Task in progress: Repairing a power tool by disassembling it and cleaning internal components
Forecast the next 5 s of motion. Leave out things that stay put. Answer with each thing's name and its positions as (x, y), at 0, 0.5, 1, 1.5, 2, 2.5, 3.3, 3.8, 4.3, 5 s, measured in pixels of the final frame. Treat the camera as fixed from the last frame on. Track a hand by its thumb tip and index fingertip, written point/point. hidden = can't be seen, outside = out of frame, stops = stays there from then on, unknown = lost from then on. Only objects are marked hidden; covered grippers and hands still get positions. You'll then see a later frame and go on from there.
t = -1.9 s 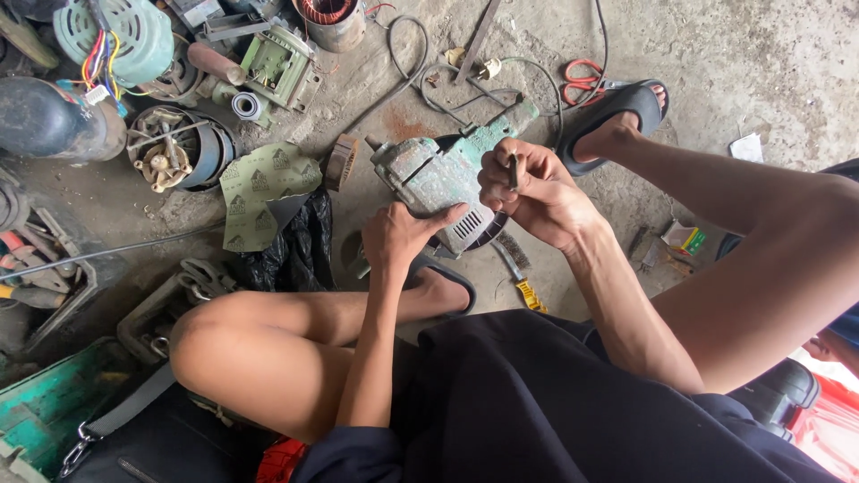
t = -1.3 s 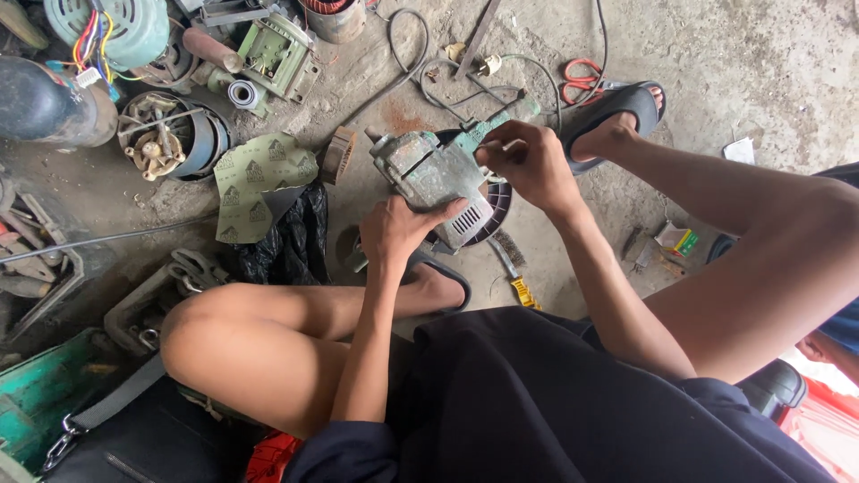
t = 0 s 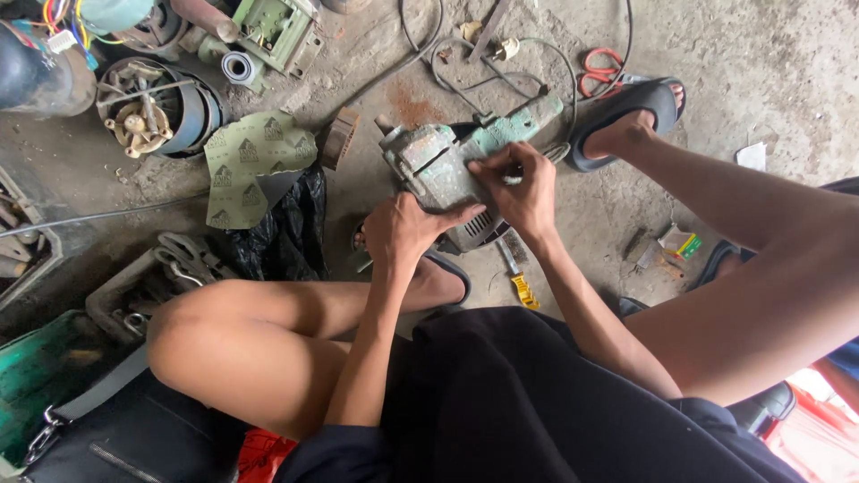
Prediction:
worn green and grey electric drill: (452, 172) (451, 172) (457, 167) (451, 169) (458, 166) (463, 162) (464, 154) (463, 149) (460, 139) (453, 134)
small folded piece of sandpaper: (507, 169) (478, 143) (492, 160) (480, 148) (503, 192) (510, 196) hidden hidden hidden hidden
left hand: (482, 212)/(421, 225) (482, 212)/(420, 226) (484, 215)/(420, 222) (485, 213)/(420, 221) (474, 235)/(416, 226) (459, 223)/(408, 223) (430, 230)/(404, 219) (431, 225)/(411, 217) (429, 224)/(413, 216) (425, 230)/(411, 222)
right hand: (467, 167)/(485, 167) (448, 147)/(465, 146) (458, 158)/(475, 157) (445, 144)/(463, 144) (470, 189)/(487, 189) (476, 191)/(498, 193) (454, 198)/(473, 200) (448, 198)/(465, 210) (439, 177)/(459, 195) (436, 179)/(455, 196)

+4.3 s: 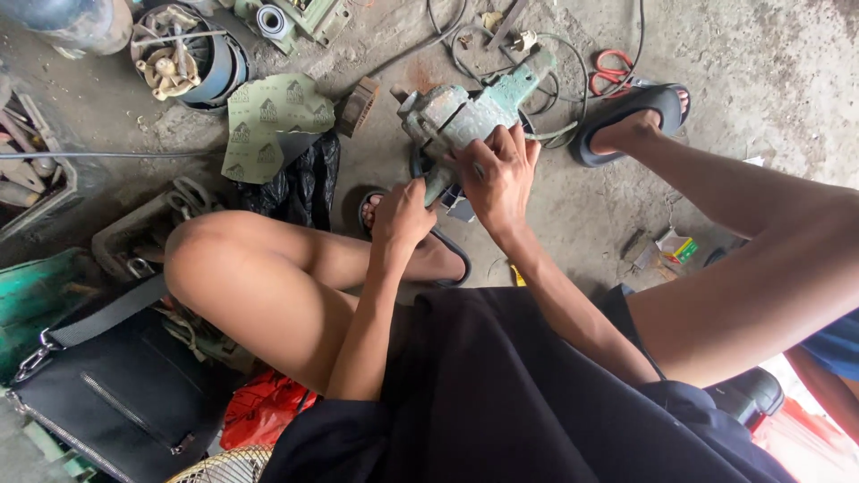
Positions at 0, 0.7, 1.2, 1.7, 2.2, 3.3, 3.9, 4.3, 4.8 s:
worn green and grey electric drill: (472, 123) (466, 117) (473, 132) (468, 125) (472, 132) (472, 138) (464, 133) (470, 138) (465, 147)
left hand: (435, 204)/(420, 196) (431, 209)/(418, 200) (432, 213)/(419, 206) (432, 214)/(420, 210) (431, 214)/(420, 210) (432, 216)/(421, 214) (428, 214)/(417, 212) stops
right hand: (454, 149)/(472, 167) (451, 150)/(468, 168) (468, 170)/(479, 184) (454, 159)/(465, 173) (463, 165)/(476, 181) (474, 171)/(483, 187) (458, 158)/(469, 179) (473, 168)/(485, 190) (571, 145)/(579, 157)

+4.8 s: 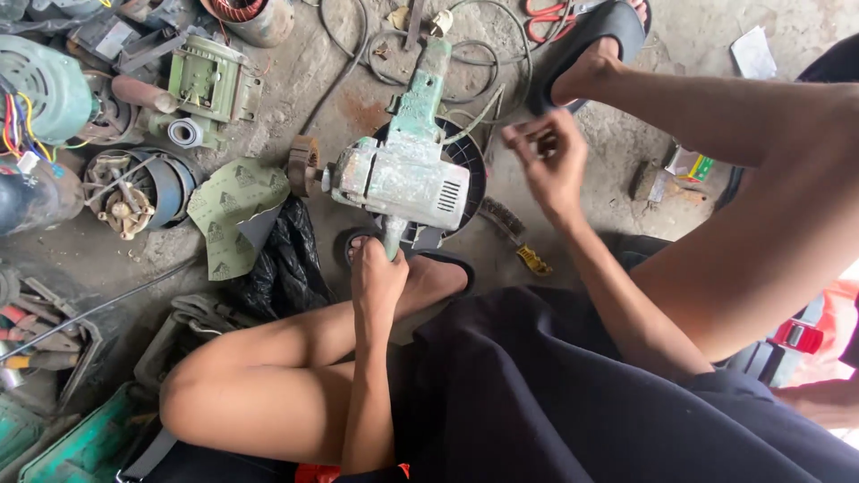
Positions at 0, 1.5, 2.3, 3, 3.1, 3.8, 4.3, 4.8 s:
worn green and grey electric drill: (407, 172) (401, 174) (395, 166) (399, 169) (396, 166) (399, 170) (410, 153) (413, 156)
paintbrush with red-tipped wooden handle: hidden (574, 75) (426, 128) (370, 130) (413, 177) (362, 174) (373, 257) (391, 285)
left hand: (394, 251)/(385, 255) (386, 228)/(349, 247) (386, 223)/(350, 234) (387, 221)/(351, 239) (386, 220)/(350, 236) (388, 221)/(352, 238) (394, 239)/(362, 226) (391, 231)/(362, 221)
right hand: (501, 135)/(515, 142) (606, 60)/(623, 42) (417, 91)/(422, 102) (390, 138)/(383, 123) (387, 150)/(397, 152) (363, 176)/(364, 167) (384, 289)/(381, 268) (392, 306)/(394, 289)

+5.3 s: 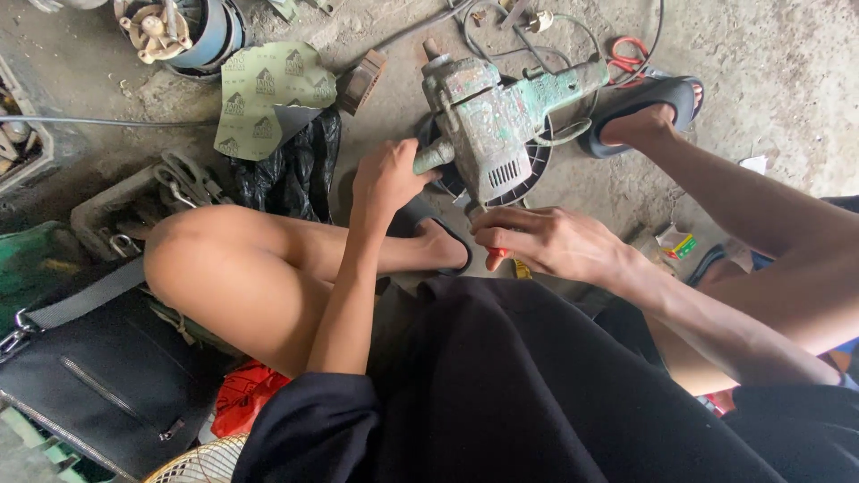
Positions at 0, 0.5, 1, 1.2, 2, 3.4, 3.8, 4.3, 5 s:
worn green and grey electric drill: (491, 119) (491, 113) (488, 116) (484, 117) (469, 119) stops
paintbrush with red-tipped wooden handle: (487, 235) (506, 217) (548, 210) (572, 151) (582, 57) (659, 28) (664, 39) (627, 37) (580, 51)
left hand: (433, 177)/(410, 158) (432, 173)/(409, 154) (432, 167)/(410, 146) (430, 168)/(409, 149) (422, 163)/(395, 150) (420, 163)/(390, 153) (421, 166)/(389, 143) (424, 167)/(393, 142) (422, 169)/(396, 141)
right hand: (489, 252)/(487, 240) (514, 237)/(497, 225) (558, 216)/(551, 206) (578, 182)/(572, 167) (600, 64)/(593, 54) (673, 29)/(672, 21) (695, 26)/(689, 22) (658, 38)/(642, 35) (613, 40)/(594, 42)

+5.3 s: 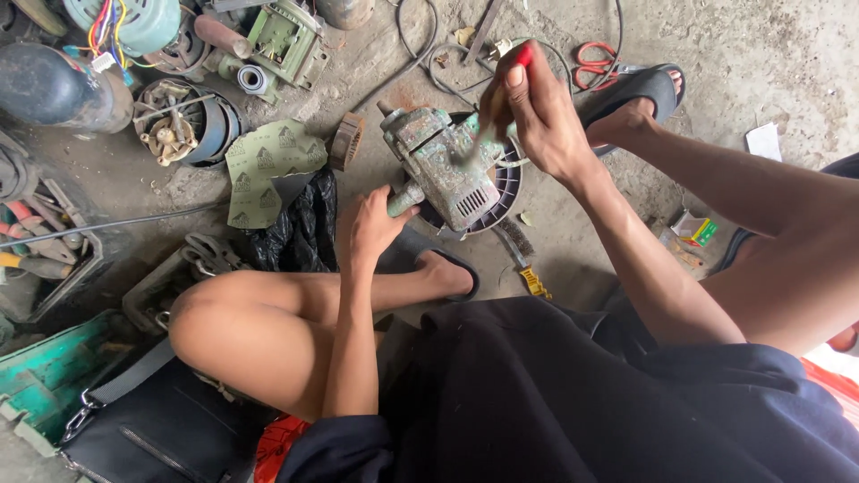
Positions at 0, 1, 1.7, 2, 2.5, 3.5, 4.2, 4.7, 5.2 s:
paintbrush with red-tipped wooden handle: (495, 105) (387, 79) (416, 84) (434, 46) (456, 146) (434, 191) (512, 214) (486, 251) (517, 212)
left hand: (415, 210)/(388, 191) (421, 211)/(398, 203) (424, 210)/(403, 204) (426, 209)/(401, 202) (446, 230)/(404, 184) (444, 229)/(405, 171) stops
right hand: (507, 71)/(501, 80) (386, 59)/(385, 45) (419, 28)/(419, 28) (447, 20)/(442, 24) (455, 152)/(450, 132) (442, 187)/(435, 180) (503, 218)/(517, 196) (487, 248)/(497, 241) (507, 213)/(512, 209)

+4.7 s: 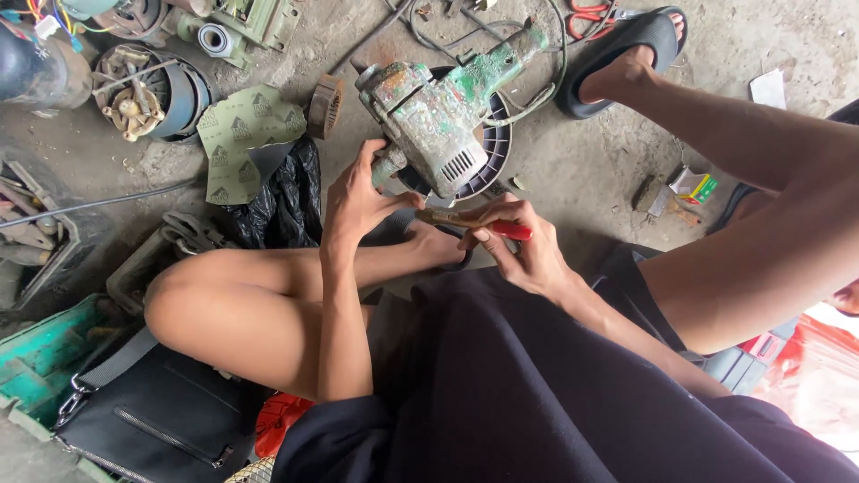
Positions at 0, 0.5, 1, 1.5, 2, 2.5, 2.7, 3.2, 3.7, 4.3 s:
worn green and grey electric drill: (438, 118) (442, 115) (437, 117) (440, 147) stops
paintbrush with red-tipped wooden handle: (475, 224) (507, 181) (503, 107) (476, 190) (493, 193) (495, 186) (485, 191) (478, 209) (482, 183) (481, 193)
left hand: (427, 202)/(383, 144) (433, 206)/(388, 146) (425, 202)/(383, 146) (458, 238)/(438, 219) (434, 249)/(435, 212) (422, 248)/(424, 209) (426, 255)/(426, 210) (420, 266)/(435, 220) (417, 246)/(435, 216) (413, 259)/(435, 222)
right hand: (477, 221)/(486, 213) (497, 183)/(501, 178) (508, 104)/(517, 100) (526, 155)/(498, 168) (561, 148)/(529, 162) (566, 145)/(531, 160) (559, 140)/(522, 161) (543, 158)/(513, 182) (547, 145)/(518, 171) (540, 149)/(515, 174)

